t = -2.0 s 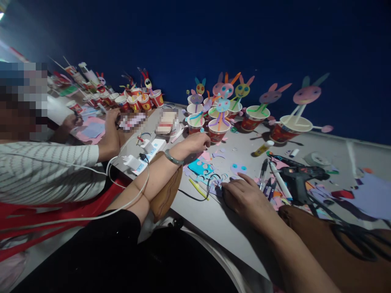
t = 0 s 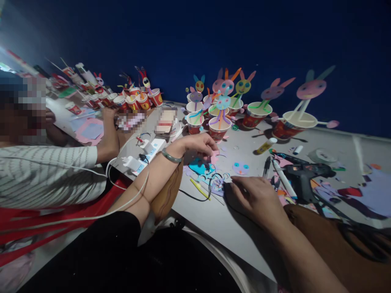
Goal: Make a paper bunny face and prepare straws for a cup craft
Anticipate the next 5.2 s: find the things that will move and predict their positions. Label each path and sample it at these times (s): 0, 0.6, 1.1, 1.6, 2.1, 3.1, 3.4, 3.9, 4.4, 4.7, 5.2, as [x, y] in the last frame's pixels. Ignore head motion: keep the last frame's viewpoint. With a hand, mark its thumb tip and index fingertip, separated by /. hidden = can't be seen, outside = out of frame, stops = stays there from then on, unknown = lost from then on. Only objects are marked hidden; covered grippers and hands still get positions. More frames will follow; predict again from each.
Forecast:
small pink paper piece: [215, 153] [239, 167] [247, 166] [251, 169] [252, 172] [246, 172] [246, 173] [257, 174] [256, 174] stops
left hand: [212, 156]/[217, 157] [236, 163]/[236, 163] [237, 159]/[237, 159] [236, 150]/[243, 161] [218, 155]/[223, 155] [249, 170]/[246, 172] [253, 173]/[246, 170] [205, 144]/[209, 145] [196, 142]/[199, 144] [204, 153]/[208, 154] [204, 151]/[209, 150]
right hand: [232, 183]/[229, 181] [239, 174]/[239, 180] [249, 169]/[250, 176] [249, 171]/[258, 179] [252, 173]/[253, 173] [240, 174]/[241, 175] [241, 172]/[244, 177] [256, 167]/[261, 175] [257, 167]/[261, 175] [256, 167]/[260, 175] [254, 168]/[259, 175]

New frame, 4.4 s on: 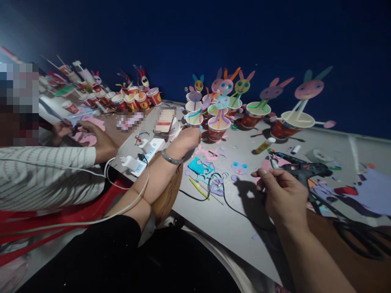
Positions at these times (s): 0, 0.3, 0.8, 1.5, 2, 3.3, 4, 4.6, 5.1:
small pink paper piece: [255, 173] [254, 174] [253, 174] [254, 174] [254, 174] [252, 174] [250, 174] [243, 170] [242, 170]
pink paper scrap: hidden hidden hidden [209, 155] [209, 155] [209, 155] [210, 152] [231, 163] [236, 168]
left hand: [195, 142]/[198, 143] [203, 153]/[207, 154] [203, 150]/[208, 150] [205, 154]/[208, 153] [203, 147]/[209, 150] [204, 148]/[206, 150] [207, 150]/[207, 150] [233, 160]/[228, 161] [236, 165]/[235, 167]
right hand: [256, 167]/[260, 175] [255, 167]/[259, 175] [253, 168]/[258, 175] [254, 168]/[257, 175] [254, 168]/[257, 174] [252, 168]/[255, 175] [250, 168]/[252, 175] [241, 172]/[241, 178] [241, 171]/[241, 178]

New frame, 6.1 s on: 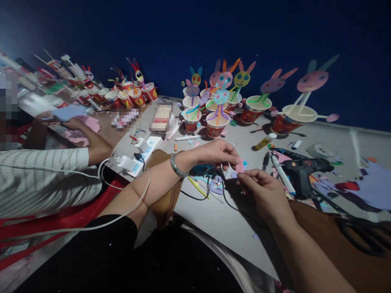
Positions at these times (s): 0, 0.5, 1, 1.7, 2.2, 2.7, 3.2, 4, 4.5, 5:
left hand: [244, 163]/[238, 165] [244, 164]/[239, 166] [247, 173]/[239, 168] [245, 169]/[240, 170] [246, 169]/[241, 170] [247, 171]/[242, 170] [248, 166]/[241, 168] [245, 166]/[240, 168] [244, 167]/[239, 169] [250, 171]/[238, 169]
right hand: [235, 172]/[240, 176] [236, 171]/[239, 175] [240, 169]/[242, 175] [244, 167]/[243, 176] [240, 169]/[242, 175] [242, 169]/[243, 175] [240, 170]/[243, 177] [244, 169]/[242, 176] stops

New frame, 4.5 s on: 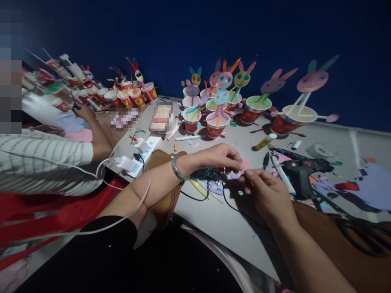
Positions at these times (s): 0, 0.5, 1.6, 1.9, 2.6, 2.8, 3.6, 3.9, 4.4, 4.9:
small pink paper piece: [246, 164] [245, 164] [279, 160] [270, 161] [268, 172] [267, 172] [265, 176] stops
left hand: [245, 167]/[239, 169] [250, 171]/[238, 169] [282, 168]/[267, 164] [277, 165]/[263, 166] [277, 176]/[264, 179] [276, 178]/[263, 181] [268, 179]/[261, 183] stops
right hand: [244, 169]/[241, 176] [245, 168]/[243, 177] [277, 164]/[272, 170] [267, 165]/[262, 171] [269, 170]/[267, 174] [268, 169]/[268, 177] [267, 171]/[271, 180] [268, 170]/[273, 180] [267, 170]/[271, 178] [266, 169]/[270, 178]

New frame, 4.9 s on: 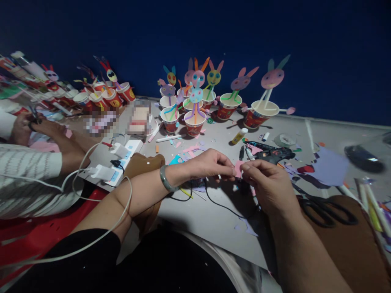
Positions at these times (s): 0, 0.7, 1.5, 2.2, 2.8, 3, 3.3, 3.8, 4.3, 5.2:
black-handled scissors: [321, 207] [321, 207] [321, 207] [321, 207] [313, 202] [315, 202] [320, 206] [335, 219] [302, 213] [234, 195]
small pink paper piece: [239, 168] [238, 168] [238, 166] [236, 162] [236, 160] [236, 159] [237, 158] [237, 159] [238, 160] [242, 164]
left hand: [240, 174]/[235, 176] [240, 168]/[236, 173] [241, 169]/[236, 171] [236, 164]/[231, 166] [235, 161]/[232, 164] [236, 161]/[232, 163] [238, 161]/[233, 164] [239, 161]/[232, 164] [240, 163]/[234, 166] [242, 167]/[236, 170]
right hand: [239, 162]/[243, 171] [238, 162]/[243, 170] [237, 163]/[242, 170] [291, 169]/[296, 173] [312, 203]/[318, 204] [320, 209]/[324, 213] unknown

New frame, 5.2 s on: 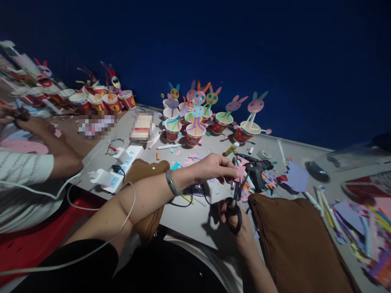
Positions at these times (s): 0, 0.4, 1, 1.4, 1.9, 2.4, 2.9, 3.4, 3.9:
right hand: [228, 206]/[223, 214] [228, 204]/[226, 214] [228, 205]/[226, 215] [228, 206]/[226, 215] [232, 209]/[228, 219] [233, 205]/[231, 215] stops

